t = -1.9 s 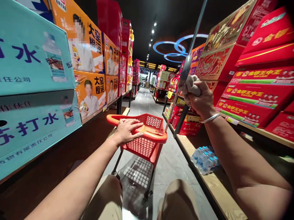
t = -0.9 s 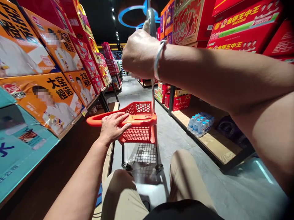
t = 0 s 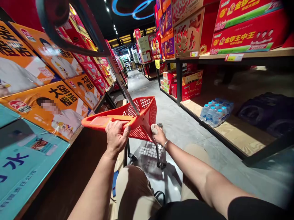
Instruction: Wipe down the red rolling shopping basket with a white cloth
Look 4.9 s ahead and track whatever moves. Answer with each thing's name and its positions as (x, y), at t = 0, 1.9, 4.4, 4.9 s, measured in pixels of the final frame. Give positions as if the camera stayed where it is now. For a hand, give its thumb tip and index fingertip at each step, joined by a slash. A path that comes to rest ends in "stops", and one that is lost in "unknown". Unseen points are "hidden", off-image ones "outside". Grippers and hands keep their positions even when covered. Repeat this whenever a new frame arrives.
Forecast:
red rolling shopping basket: (137, 121) (143, 113) (155, 133) (160, 135)
white cloth: (155, 128) (147, 102) hidden hidden
left hand: (129, 126)/(129, 124) (123, 116)/(121, 116) (127, 104)/(125, 101) (129, 104)/(127, 101)
right hand: (152, 132)/(150, 125) (148, 112)/(145, 104) unknown

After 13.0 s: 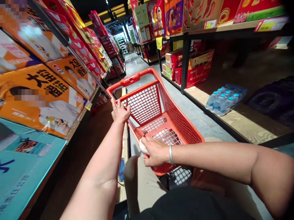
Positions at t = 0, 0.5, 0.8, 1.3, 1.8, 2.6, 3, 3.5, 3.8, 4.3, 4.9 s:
red rolling shopping basket: (154, 121) (149, 112) (144, 111) (144, 111) (149, 108) (144, 109) (147, 108) (147, 108) (147, 108) (147, 108) (145, 109)
white cloth: (143, 147) (170, 111) (173, 98) (148, 91) (130, 106) (150, 105) (125, 111) (155, 103) (137, 107) (130, 109) (140, 126)
left hand: (129, 105)/(124, 102) (132, 112)/(124, 104) (116, 119)/(100, 109) (123, 121)/(114, 117) (129, 120)/(120, 112) (123, 119)/(114, 114) (120, 121)/(114, 117) (123, 119)/(116, 117) stops
right hand: (145, 164)/(143, 147) (174, 116)/(167, 114) (174, 101)/(172, 100) (154, 99)/(146, 91) (126, 114)/(128, 105) (147, 109)/(148, 105) (124, 117)/(120, 110) (152, 106)/(152, 102) (139, 112)/(135, 107) (136, 117)/(128, 112) (143, 130)/(138, 131)

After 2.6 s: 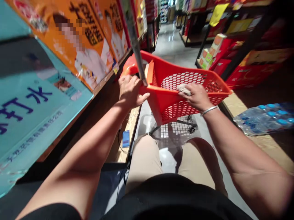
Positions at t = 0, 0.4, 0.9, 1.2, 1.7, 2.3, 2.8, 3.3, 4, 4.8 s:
white cloth: (184, 90) (155, 86) (189, 90) (169, 87) (161, 86) (161, 108) (170, 111) (175, 91) (188, 94) (186, 101)
left hand: (150, 94)/(142, 85) (147, 95)/(142, 88) (150, 93)/(144, 89) (150, 95)/(144, 88) (150, 96)/(146, 88) (149, 95)/(145, 87) (147, 95)/(143, 80) (171, 99)/(168, 90) (167, 98)/(165, 94) (164, 99)/(163, 94)
right hand: (178, 93)/(179, 89) (153, 92)/(150, 83) (185, 92)/(186, 88) (169, 93)/(166, 86) (163, 98)/(157, 89) (162, 114)/(157, 112) (175, 116)/(169, 112) (183, 98)/(175, 88) (189, 105)/(186, 92) (180, 109)/(178, 103)

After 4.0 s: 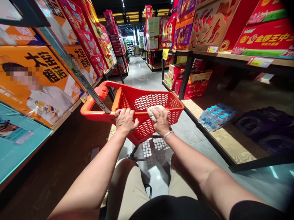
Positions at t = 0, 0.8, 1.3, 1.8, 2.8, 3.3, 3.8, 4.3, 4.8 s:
red rolling shopping basket: (142, 113) (141, 114) (140, 115) (139, 115) (137, 116) (137, 115) stops
white cloth: (154, 112) (155, 117) (161, 126) (155, 135) (175, 110) (170, 113) (169, 118) (159, 112) (164, 118)
left hand: (136, 119)/(134, 115) (134, 120)/(132, 116) (134, 120)/(133, 116) (133, 120)/(132, 116) (134, 121)/(131, 116) (130, 117)/(124, 115) (134, 116)/(132, 110) (140, 117)/(139, 112) (137, 115)/(135, 109)
right hand: (157, 120)/(152, 110) (152, 125)/(149, 120) (161, 126)/(159, 124) (159, 138)/(153, 135) (177, 114)/(173, 109) (172, 117)/(168, 111) (167, 124)/(169, 117) (164, 115)/(158, 108) (167, 120)/(163, 114)

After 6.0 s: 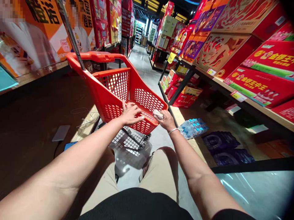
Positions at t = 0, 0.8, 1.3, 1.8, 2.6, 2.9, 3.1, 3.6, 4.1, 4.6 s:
red rolling shopping basket: (129, 103) (131, 101) (132, 100) (129, 100) (129, 99) (131, 100) (131, 101) (138, 99) (139, 98) (137, 97)
white cloth: (158, 114) (153, 117) (147, 120) (148, 121) (148, 122) (166, 111) (164, 115) (139, 122) (139, 121) (137, 123)
left hand: (144, 118)/(141, 116) (142, 111)/(140, 113) (143, 109)/(141, 112) (140, 109)/(138, 112) (138, 112)/(136, 115) (138, 114)/(136, 117) (135, 115)/(133, 118) (130, 107)/(132, 109) (135, 115)/(132, 120) (134, 115)/(131, 119)
right hand: (154, 115)/(157, 115) (149, 118)/(152, 117) (146, 126)/(143, 122) unknown

